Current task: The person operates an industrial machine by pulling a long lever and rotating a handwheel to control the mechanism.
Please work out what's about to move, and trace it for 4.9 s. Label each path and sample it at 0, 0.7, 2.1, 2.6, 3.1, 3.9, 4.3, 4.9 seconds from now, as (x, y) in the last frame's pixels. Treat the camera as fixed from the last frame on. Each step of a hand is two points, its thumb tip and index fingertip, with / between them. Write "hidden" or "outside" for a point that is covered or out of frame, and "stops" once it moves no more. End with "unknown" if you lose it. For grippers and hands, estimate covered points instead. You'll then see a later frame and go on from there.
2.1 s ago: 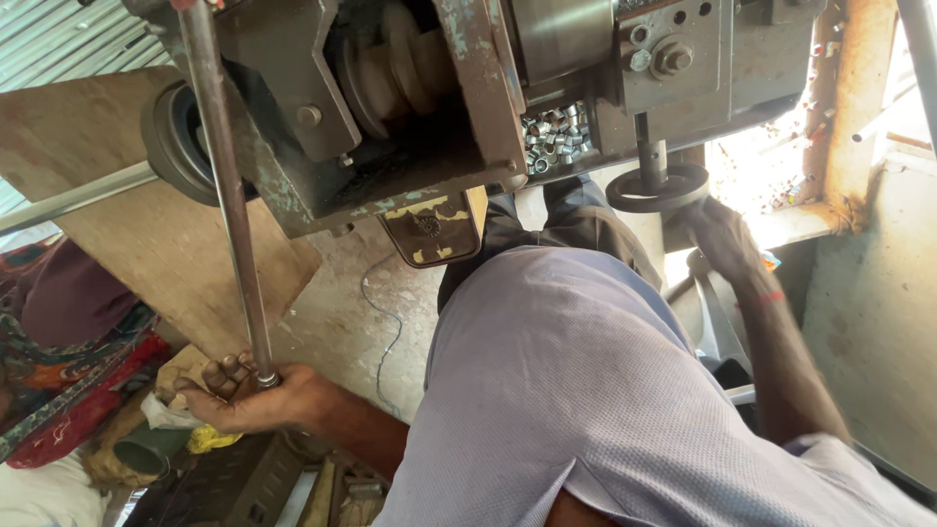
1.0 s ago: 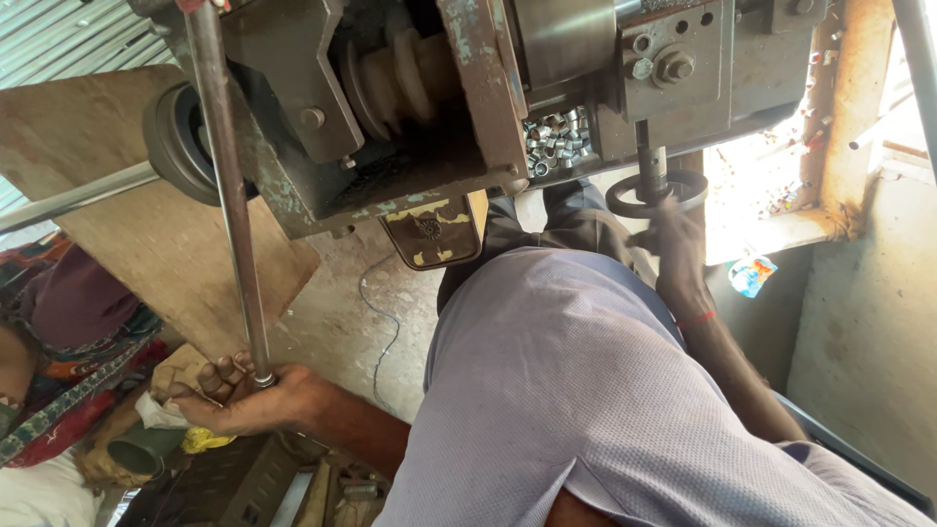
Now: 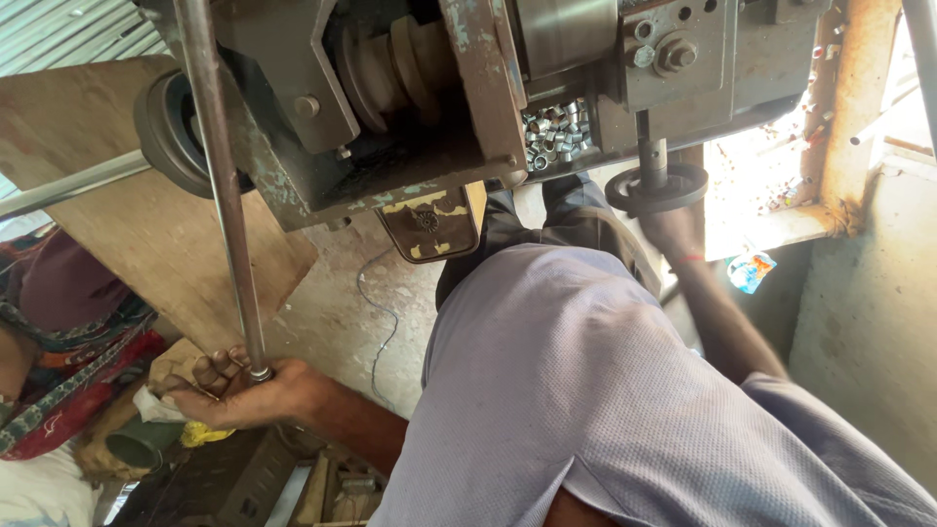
right hand: (630, 181)/(629, 191) (601, 200)/(610, 200) (686, 181)/(661, 208) (643, 220)/(629, 227) (612, 207)/(617, 199) (729, 184)/(675, 210) (740, 183)/(687, 217) (632, 225)/(618, 224)

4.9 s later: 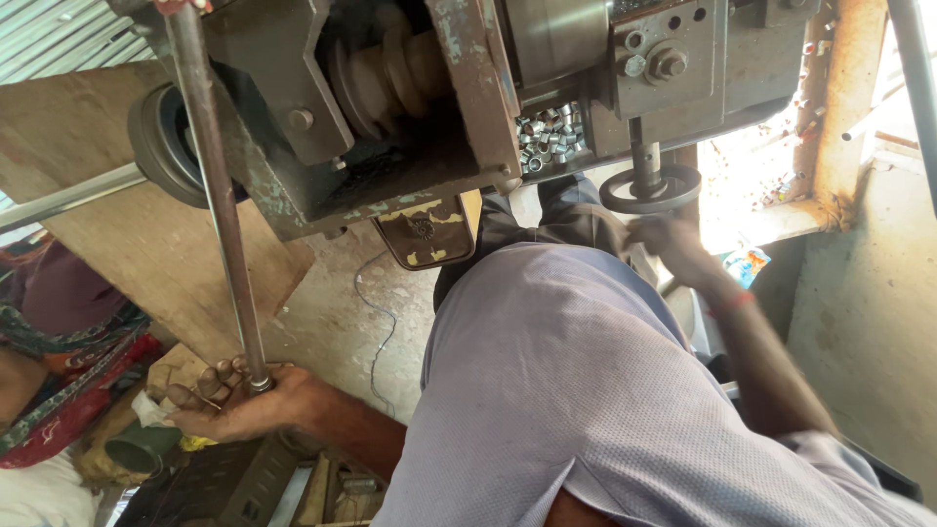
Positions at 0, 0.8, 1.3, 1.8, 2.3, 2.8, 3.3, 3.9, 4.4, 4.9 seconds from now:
left hand: (173, 421)/(162, 378) (170, 428)/(164, 384) (169, 428)/(165, 381) (170, 429)/(163, 381) (169, 418)/(168, 374) (185, 421)/(183, 383) (165, 423)/(157, 381) (166, 427)/(166, 380) (162, 425)/(165, 378) (175, 419)/(182, 377)
right hand: (627, 226)/(613, 224) (636, 185)/(629, 182) (704, 181)/(661, 176) (740, 176)/(685, 211) (670, 179)/(660, 186) (610, 186)/(617, 182) (609, 211)/(608, 203) (724, 182)/(671, 213) (602, 192)/(608, 196) (628, 212)/(622, 199)

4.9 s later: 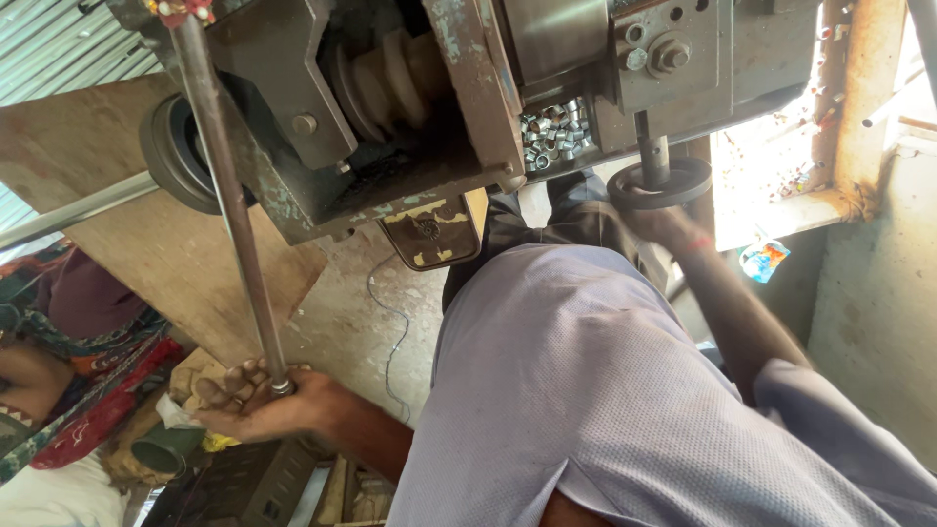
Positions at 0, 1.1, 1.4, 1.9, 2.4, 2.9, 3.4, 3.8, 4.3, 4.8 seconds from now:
left hand: (194, 421)/(200, 380) (184, 426)/(184, 379) (183, 426)/(187, 382) (191, 420)/(189, 382) (211, 419)/(214, 380) (190, 427)/(178, 378) (186, 428)/(185, 384) stops
right hand: (638, 207)/(632, 194) (716, 175)/(673, 207) (740, 174)/(682, 202) (612, 183)/(626, 196) (623, 188)/(633, 177) (674, 182)/(665, 170) (731, 181)/(682, 184) (738, 176)/(685, 209) (677, 198)/(660, 208) (609, 197)/(620, 185)

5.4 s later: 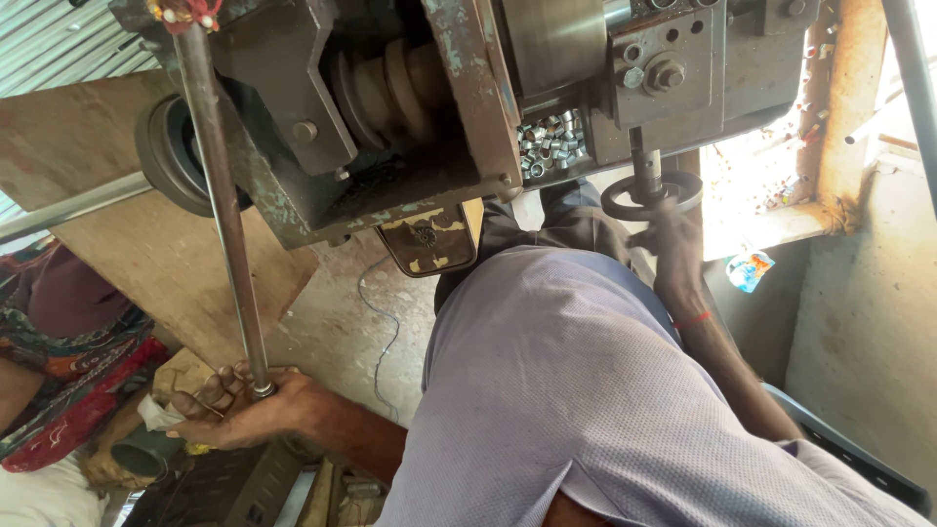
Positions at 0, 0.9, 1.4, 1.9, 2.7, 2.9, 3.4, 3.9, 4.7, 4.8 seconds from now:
left hand: (170, 431)/(173, 385) (172, 430)/(170, 383) (192, 427)/(201, 384) (175, 433)/(167, 383) (171, 432)/(173, 383) (173, 435)/(171, 385) (172, 430)/(176, 383) (198, 428)/(200, 383) (173, 435)/(174, 388) (172, 434)/(177, 388)
right hand: (665, 194)/(637, 212) (603, 198)/(614, 202) (631, 187)/(635, 188) (652, 198)/(642, 178) (727, 187)/(672, 213) (740, 177)/(687, 216) (651, 185)/(653, 185) (622, 192)/(625, 182) (697, 191)/(658, 220) (717, 189)/(666, 213)

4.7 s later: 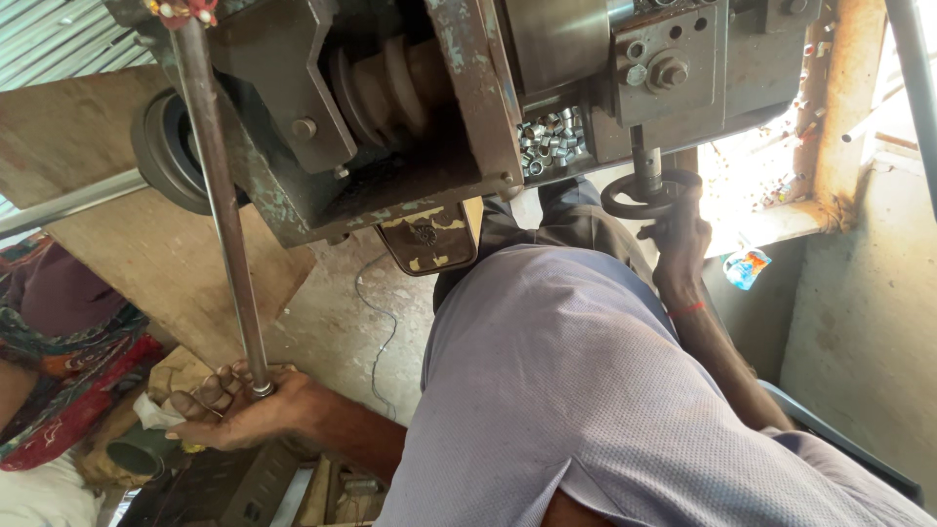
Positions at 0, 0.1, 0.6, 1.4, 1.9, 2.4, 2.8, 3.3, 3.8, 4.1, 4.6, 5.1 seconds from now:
left hand: (170, 435)/(170, 387) (170, 433)/(173, 387) (171, 434)/(173, 385) (195, 427)/(202, 380) (168, 436)/(173, 382) (169, 438)/(172, 386) (172, 437)/(174, 384) (167, 432)/(172, 378) (177, 441)/(184, 387) (163, 434)/(173, 382) stops
right hand: (696, 189)/(657, 218) (716, 188)/(665, 212) (697, 188)/(665, 216) (622, 196)/(621, 186) (651, 185)/(641, 180) (716, 183)/(667, 186) (738, 182)/(681, 214) (675, 192)/(660, 198) (618, 187)/(622, 183) (650, 198)/(644, 179) (707, 188)/(664, 211) (744, 180)/(689, 215)

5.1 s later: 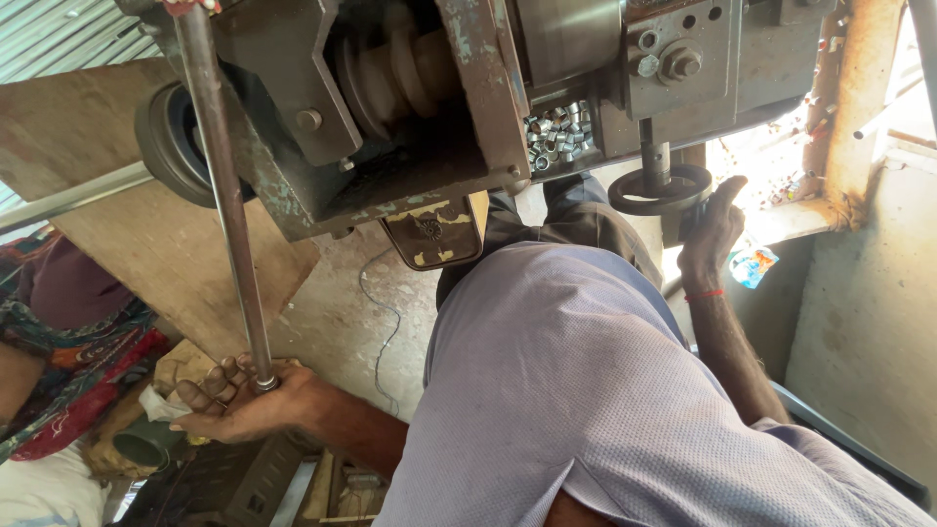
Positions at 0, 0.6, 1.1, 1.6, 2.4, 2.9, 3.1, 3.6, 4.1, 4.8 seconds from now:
left hand: (175, 427)/(182, 378) (172, 423)/(180, 371) (171, 427)/(175, 375) (169, 425)/(174, 376) (170, 423)/(178, 374) (169, 417)/(191, 370) (191, 421)/(203, 374) (172, 426)/(177, 377) stops
right hand: (754, 176)/(697, 212) (640, 217)/(626, 220) (607, 207)/(614, 205) (638, 196)/(624, 218) (609, 195)/(616, 197) (612, 207)/(618, 209) (632, 180)/(641, 172) (637, 196)/(641, 190) (723, 182)/(666, 193) (615, 185)/(616, 189)

